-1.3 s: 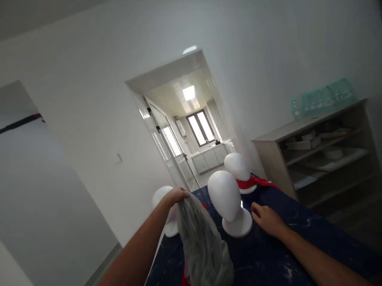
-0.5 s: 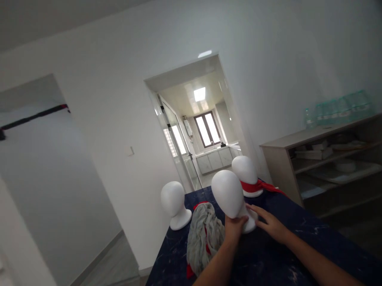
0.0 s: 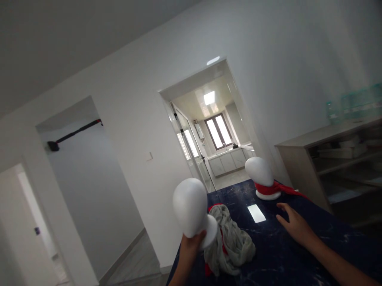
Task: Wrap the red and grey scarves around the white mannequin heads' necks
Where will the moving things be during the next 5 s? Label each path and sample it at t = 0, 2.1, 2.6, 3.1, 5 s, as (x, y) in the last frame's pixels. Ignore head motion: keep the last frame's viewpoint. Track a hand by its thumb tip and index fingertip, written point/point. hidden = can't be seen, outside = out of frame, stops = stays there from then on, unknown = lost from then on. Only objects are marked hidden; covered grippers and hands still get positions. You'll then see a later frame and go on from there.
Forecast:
red scarf: (275, 188) (271, 188) (268, 195) (266, 204) hidden
white mannequin head: (192, 211) (177, 227) stops
white mannequin head: (261, 176) (258, 175) (260, 180) (263, 186) (264, 209)
left hand: (204, 231)/(199, 226) (271, 244)/(271, 240) unknown
right hand: (278, 214)/(276, 205) (283, 193)/(283, 183) unknown

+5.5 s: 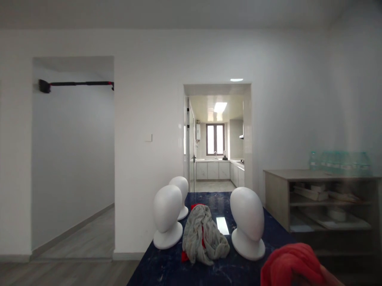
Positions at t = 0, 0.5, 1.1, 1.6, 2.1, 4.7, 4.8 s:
red scarf: hidden (288, 263) (212, 227) (199, 218) (201, 216) (199, 224) (199, 224)

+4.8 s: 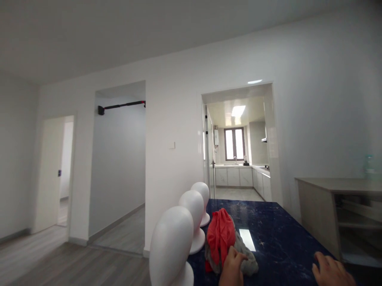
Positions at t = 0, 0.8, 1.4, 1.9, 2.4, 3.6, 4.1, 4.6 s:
left hand: (239, 274)/(249, 262) (241, 281)/(251, 266) (239, 277)/(249, 266) (232, 265)/(229, 249) (231, 264)/(230, 248) unknown

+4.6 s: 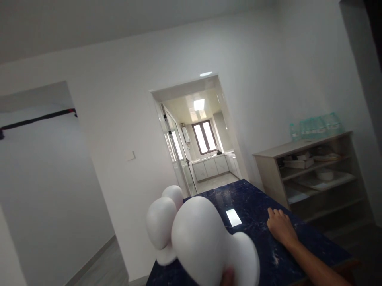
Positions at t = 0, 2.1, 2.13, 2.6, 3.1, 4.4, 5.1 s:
red scarf: (195, 229) (195, 229) (195, 229) (189, 226) hidden (187, 185) (160, 230)
right hand: (271, 217)/(269, 212) (271, 217)/(269, 214) (271, 217)/(269, 214) (271, 217)/(269, 213) (271, 218)/(268, 212) (212, 183)/(214, 179) (206, 213)/(208, 210)

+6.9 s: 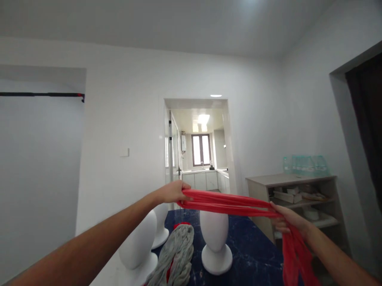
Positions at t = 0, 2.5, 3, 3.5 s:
red scarf: (239, 205) (212, 261) (213, 263) (215, 259)
right hand: (268, 204)/(272, 215) (218, 252)/(222, 257) (214, 261)/(217, 257) (213, 264)/(215, 260)

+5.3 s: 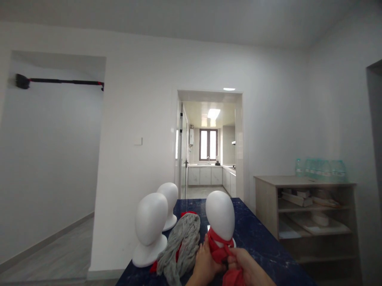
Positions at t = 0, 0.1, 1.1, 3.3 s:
left hand: (223, 269)/(207, 235) (225, 264)/(210, 233) (226, 253)/(218, 231) (226, 253)/(226, 246)
right hand: (225, 246)/(229, 252) (227, 248)/(230, 252) (229, 257)/(230, 264) unknown

